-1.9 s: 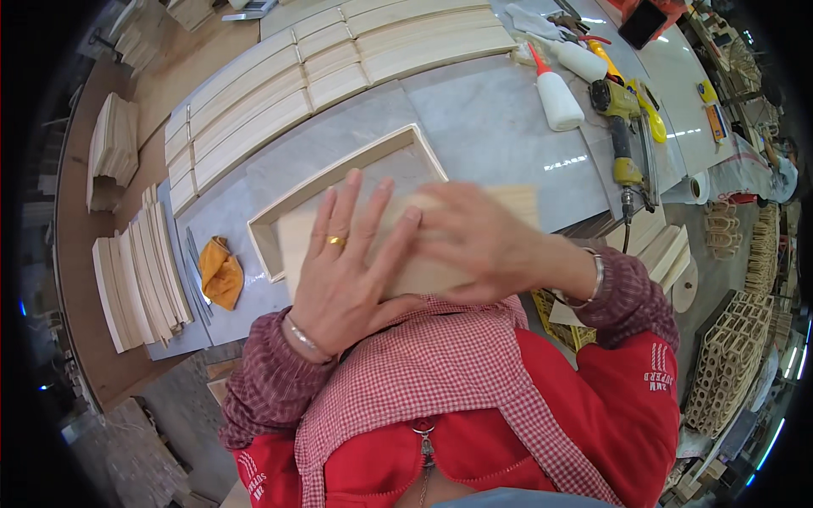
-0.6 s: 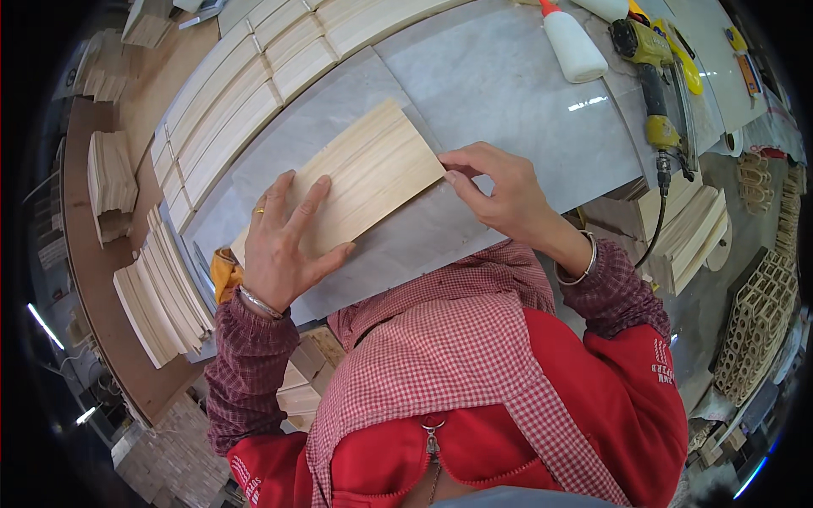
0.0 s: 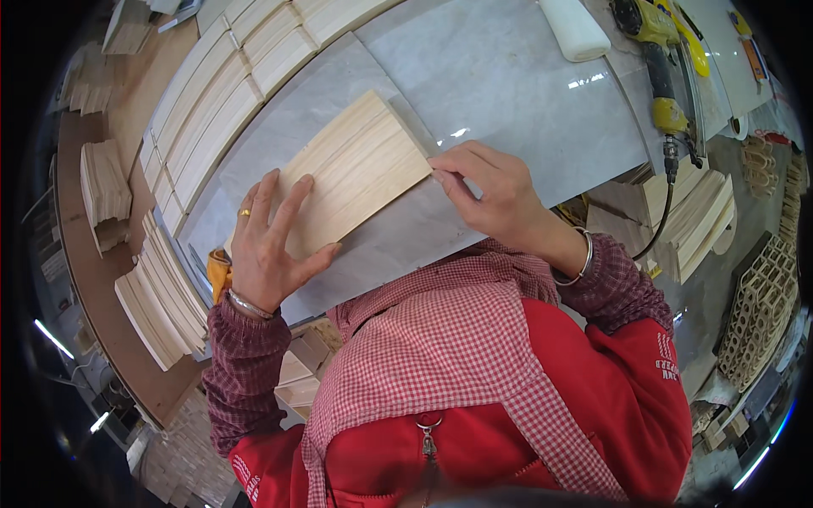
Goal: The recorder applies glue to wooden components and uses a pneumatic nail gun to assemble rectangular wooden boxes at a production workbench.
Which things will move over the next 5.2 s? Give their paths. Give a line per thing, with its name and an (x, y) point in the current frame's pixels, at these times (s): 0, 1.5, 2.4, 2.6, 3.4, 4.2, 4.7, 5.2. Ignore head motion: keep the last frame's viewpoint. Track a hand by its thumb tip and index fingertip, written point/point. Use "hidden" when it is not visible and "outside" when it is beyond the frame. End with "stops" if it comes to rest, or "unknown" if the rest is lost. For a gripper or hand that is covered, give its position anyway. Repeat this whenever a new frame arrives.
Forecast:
rectangular wooden box frame: (335, 185) (347, 170) (353, 177) (351, 181) (323, 205) (314, 213) stops
thin wooden base panel: (333, 178) (341, 167) (344, 177) (342, 181) (332, 188) (326, 197) stops
yellow pneumatic nail gun: (658, 61) (658, 61) (658, 61) (658, 61) (651, 42) (472, 49) (449, 28) (473, 46)
left hand: (332, 245)/(309, 180) (407, 209)/(379, 126) (407, 206)/(374, 121) (410, 203)/(377, 120) (431, 166)/(392, 114) (425, 171)/(386, 120) (426, 174)/(387, 114) unknown
right hand: (452, 174)/(438, 162) (417, 160)/(401, 129) (445, 197)/(429, 167) (443, 200)/(426, 172) (608, 50)/(620, 25) (502, 112)/(512, 78) (484, 89)/(491, 59) unknown

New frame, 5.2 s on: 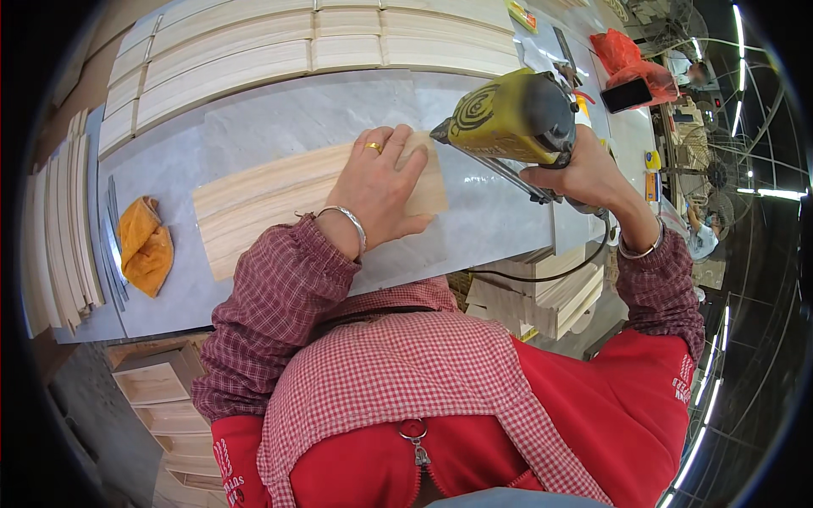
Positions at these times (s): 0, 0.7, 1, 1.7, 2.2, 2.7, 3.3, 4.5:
yellow pneumatic nail gun: (517, 142) (526, 168) (524, 180) (538, 214) (536, 221) (539, 218) (473, 249) (437, 211)

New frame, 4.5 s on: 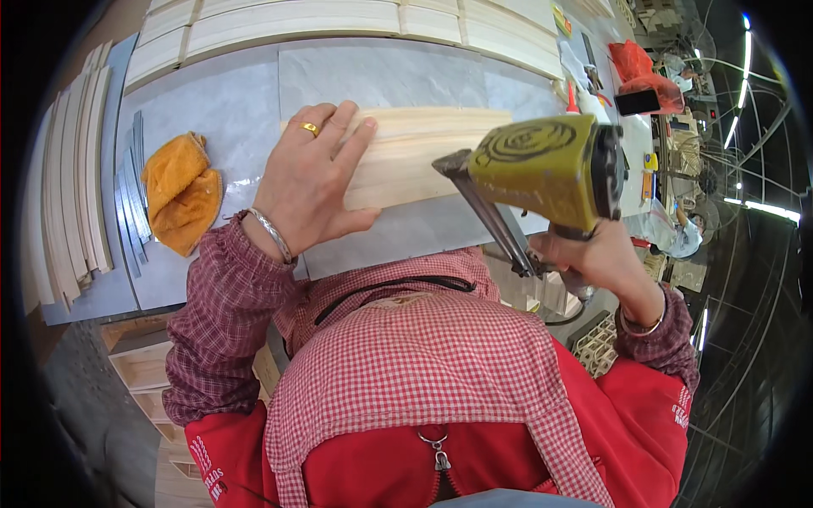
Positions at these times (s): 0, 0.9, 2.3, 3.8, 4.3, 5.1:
rectangular wooden box frame: (400, 163) (394, 156) (371, 178) (349, 173) (340, 163) (332, 170)
thin wooden base panel: (400, 156) (401, 154) (382, 171) (364, 167) (353, 151) (343, 155)
yellow pneumatic nail gun: (546, 178) (520, 95) (404, 91) (430, 136) (449, 173) (419, 203)
left hand: (362, 202)/(378, 123) (379, 206)/(376, 139) (397, 225)/(396, 200) (402, 222)/(401, 202) (402, 249)/(403, 231) (391, 247)/(394, 237)
right hand: (542, 248)/(541, 220) (528, 165)/(526, 148) (464, 166)/(458, 121) (491, 172)/(467, 152) (503, 206)/(493, 186) (488, 226)/(491, 210)

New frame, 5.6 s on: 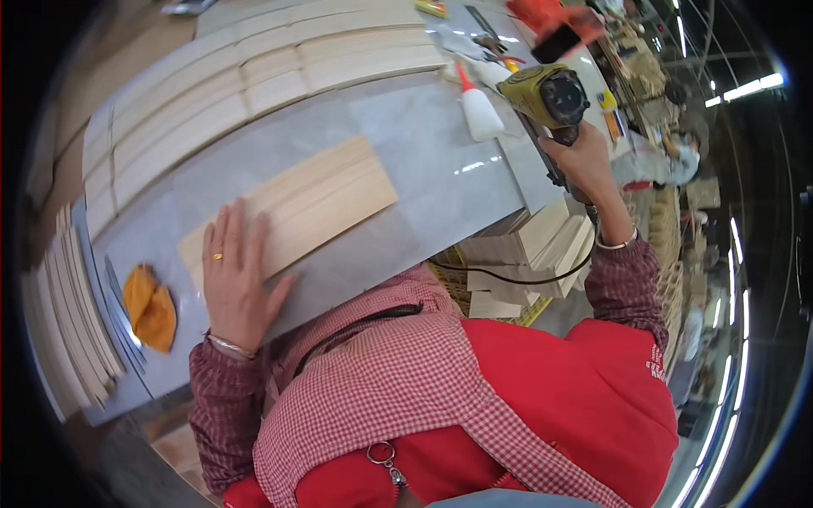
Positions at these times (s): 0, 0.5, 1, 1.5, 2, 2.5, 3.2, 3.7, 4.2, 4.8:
rectangular wooden box frame: (295, 213) (296, 220) (266, 231) (274, 251) (134, 333) (133, 345) (128, 389) (167, 478) outside outside
thin wooden base panel: (295, 210) (282, 202) (250, 217) (252, 227) (142, 317) (129, 317) (120, 358) (158, 451) outside (242, 500)
yellow pneumatic nail gun: (549, 108) (535, 137) (529, 139) (530, 150) stops
left hand: (281, 274)/(266, 223) (284, 283)/(270, 229) (243, 285)/(260, 267) (233, 296)/(239, 279) (129, 356)/(133, 302) (127, 367)/(132, 324) (155, 428)/(137, 405) (221, 415)/(205, 423) (259, 480)/(256, 481) (290, 495)/(271, 504)
right hand: (547, 146)/(555, 132) (538, 158)/(551, 140) (521, 143)/(524, 121) (425, 212)/(395, 199) (255, 302)/(207, 210) (176, 325)/(141, 239) (172, 350)/(118, 260) (192, 421)/(123, 385) (211, 315)/(173, 295) (165, 302)/(136, 306)

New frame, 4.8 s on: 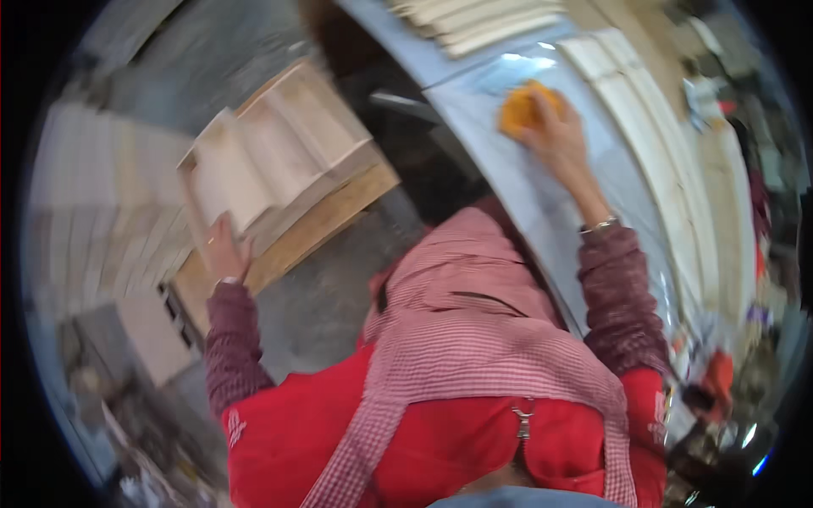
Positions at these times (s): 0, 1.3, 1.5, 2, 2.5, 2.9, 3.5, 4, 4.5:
orange cloth: (528, 110) (540, 180) (543, 181) (520, 180) (548, 142) (608, 310) (646, 251) (620, 249) (547, 137)
left hand: (246, 237)/(233, 212) (246, 236)/(244, 226) (259, 237)/(254, 226) (506, 182)/(525, 155) (550, 152)/(562, 136) (592, 316)/(610, 320) (623, 269)/(639, 271) (596, 260)/(615, 262) (538, 139)/(563, 131)
right hand: (531, 130)/(534, 98) (544, 188)/(551, 170) (550, 187)/(557, 170) (534, 225)/(533, 189) (631, 328)/(636, 318) (615, 322)/(620, 311) (617, 320)/(625, 311) (618, 321)/(624, 311) (673, 297)/(673, 290)

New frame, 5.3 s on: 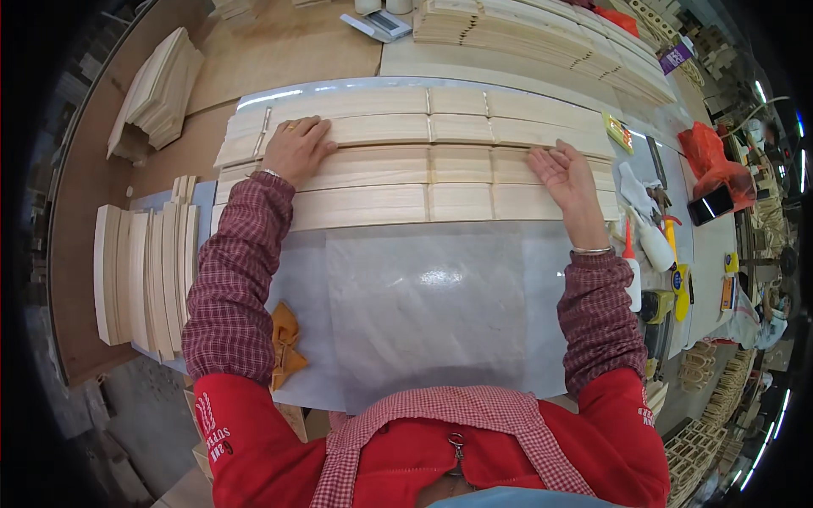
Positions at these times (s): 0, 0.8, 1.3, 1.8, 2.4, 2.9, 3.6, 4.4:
long grooved wooden strip: (426, 130) (390, 146) (456, 308) (476, 335) (406, 344) (401, 344) (399, 329) (381, 370)
short wooden side slat: hidden hidden hidden hidden hidden hidden (636, 255) (422, 326)
left hand: (330, 142)/(322, 124) (231, 161)/(242, 162) (234, 309)/(239, 302) (240, 327)/(241, 320) (252, 332)/(251, 324) (260, 326)/(261, 321) (278, 336)/(269, 331) (343, 353)/(312, 326)
right hand: (554, 143)/(544, 148) (580, 164)/(575, 162) (604, 289)/(597, 282) (584, 318)/(578, 313) (574, 312)/(574, 309) (554, 317)/(560, 310) (591, 309)/(595, 300) (472, 361)/(445, 329)

